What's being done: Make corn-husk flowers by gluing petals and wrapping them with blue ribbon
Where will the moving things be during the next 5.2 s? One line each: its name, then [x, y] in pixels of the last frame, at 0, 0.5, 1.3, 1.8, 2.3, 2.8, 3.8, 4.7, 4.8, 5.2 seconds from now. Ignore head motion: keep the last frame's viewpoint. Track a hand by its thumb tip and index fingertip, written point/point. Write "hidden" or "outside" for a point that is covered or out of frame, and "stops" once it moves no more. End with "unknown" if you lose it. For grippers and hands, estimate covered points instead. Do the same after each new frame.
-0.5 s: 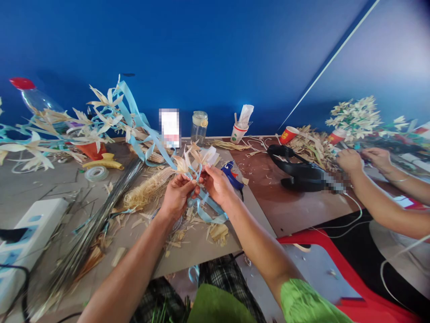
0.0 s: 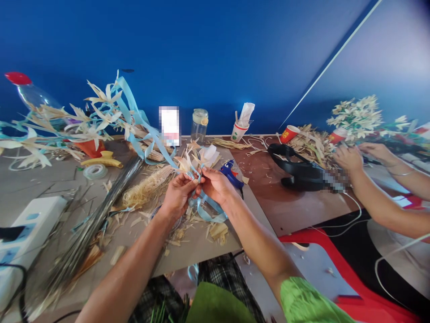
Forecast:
right hand: [200, 167]/[200, 173] [205, 162]/[203, 171] [202, 164]/[195, 168] [204, 165]/[199, 167] [204, 166]/[202, 173] [211, 157]/[205, 171] [209, 159]/[194, 169] [201, 166]/[200, 170] [201, 166]/[198, 170] [207, 159]/[197, 167]

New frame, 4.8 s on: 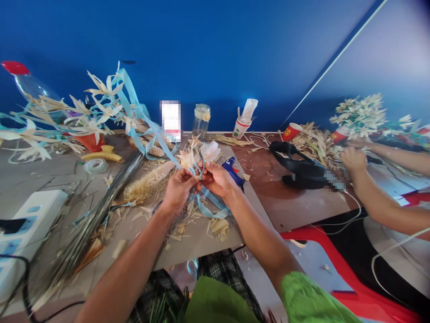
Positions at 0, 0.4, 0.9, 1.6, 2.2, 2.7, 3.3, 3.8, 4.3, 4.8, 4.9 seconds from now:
corn-husk flower sprig on wire stem: [192, 159] [190, 159] [192, 161] [192, 159] [190, 159] [186, 157] [177, 156] stops
light blue ribbon strip: [210, 205] [209, 204] [209, 202] [210, 203] [208, 203] [207, 205] [202, 208] [201, 207] [204, 200] [207, 206] [207, 207]
left hand: [202, 176]/[193, 177] [199, 174]/[188, 175] [198, 176]/[196, 176] [199, 176]/[191, 175] [201, 176]/[191, 175] [192, 171]/[184, 174] [184, 168]/[176, 170] [184, 166]/[176, 168] [185, 167]/[179, 169] [182, 166]/[174, 167] [183, 166]/[175, 167]
right hand: [204, 162]/[200, 165] [209, 155]/[199, 163] [200, 163]/[203, 172] [201, 164]/[200, 170] [203, 162]/[207, 168] [209, 157]/[204, 166] [186, 178]/[187, 169] [182, 190]/[186, 185] [191, 175]/[196, 179] [190, 179]/[198, 182] [190, 177]/[195, 182]

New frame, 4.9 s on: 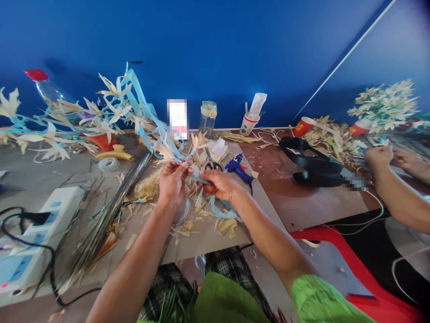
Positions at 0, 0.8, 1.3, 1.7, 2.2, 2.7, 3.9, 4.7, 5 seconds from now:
corn-husk flower sprig on wire stem: [183, 153] [185, 153] [186, 155] [185, 155] [184, 156] [189, 157] [193, 156] [200, 158] [198, 159]
left hand: [190, 164]/[183, 164] [191, 164]/[184, 165] [193, 166]/[186, 166] [192, 166]/[186, 166] [190, 165]/[184, 166] [195, 168]/[191, 166] [197, 169]/[192, 167] [203, 172]/[201, 168] [204, 173]/[203, 170]
right hand: [197, 174]/[202, 179] [198, 170]/[192, 176] [194, 178]/[199, 177] [196, 172]/[200, 176] [194, 177]/[198, 179] [191, 179]/[200, 182] [198, 173]/[202, 178] [207, 164]/[204, 167] [203, 169]/[200, 164]

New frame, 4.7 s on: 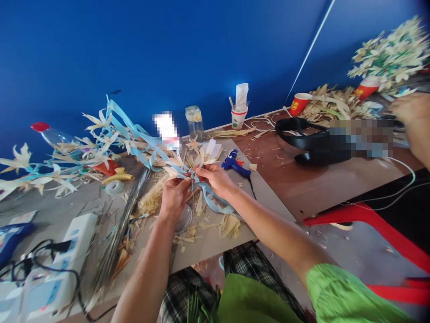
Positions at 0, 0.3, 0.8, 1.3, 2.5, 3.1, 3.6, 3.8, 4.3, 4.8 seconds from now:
left hand: [193, 179]/[191, 175] [195, 179]/[194, 176] [197, 179]/[196, 176] [198, 182]/[197, 182] [196, 180]/[195, 178] [196, 182]/[196, 181] [194, 179]/[195, 181] [195, 179]/[196, 184] [196, 179]/[197, 180] [199, 180]/[199, 180]

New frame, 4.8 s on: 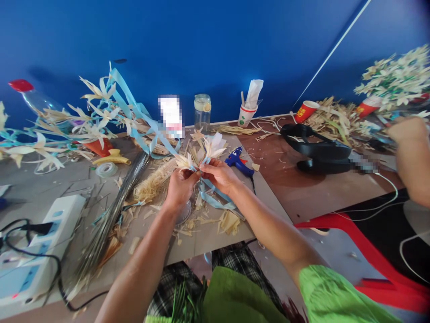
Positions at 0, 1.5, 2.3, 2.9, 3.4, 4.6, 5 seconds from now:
left hand: [206, 172]/[204, 173] [204, 176]/[205, 173] [195, 170]/[195, 168] [200, 172]/[199, 170] [206, 175]/[206, 178] [206, 174]/[205, 173] [210, 176]/[207, 177]
right hand: [200, 167]/[201, 168] [205, 163]/[207, 169] [207, 166]/[203, 164] [210, 162]/[208, 161] [205, 165]/[208, 165] [208, 158]/[215, 165] [209, 159]/[214, 166]

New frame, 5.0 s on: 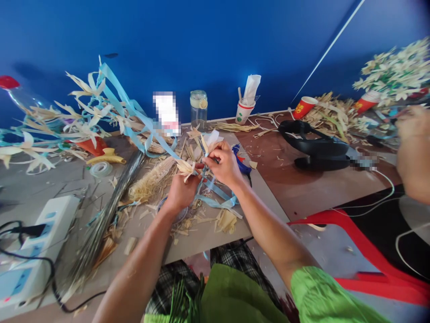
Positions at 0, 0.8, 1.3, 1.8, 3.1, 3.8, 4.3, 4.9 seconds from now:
corn-husk flower sprig on wire stem: [194, 163] [174, 157] [164, 157] [150, 155] [170, 152] [140, 152] [139, 150] [147, 151]
light blue ribbon strip: [215, 194] [201, 191] [192, 194] [193, 190] [204, 179] [184, 172] [189, 170] [184, 178]
left hand: [205, 175]/[203, 176] [186, 162]/[183, 165] [178, 161]/[177, 163] [169, 160]/[165, 161] [183, 167]/[180, 166] [161, 157]/[154, 159] [161, 156]/[154, 156] [166, 158]/[161, 159]
right hand: [205, 158]/[210, 164] [197, 163]/[194, 160] [186, 184]/[182, 182] [188, 197]/[189, 195] [201, 163]/[199, 165] [188, 190]/[185, 187] [187, 183]/[186, 181] [194, 185]/[198, 190]

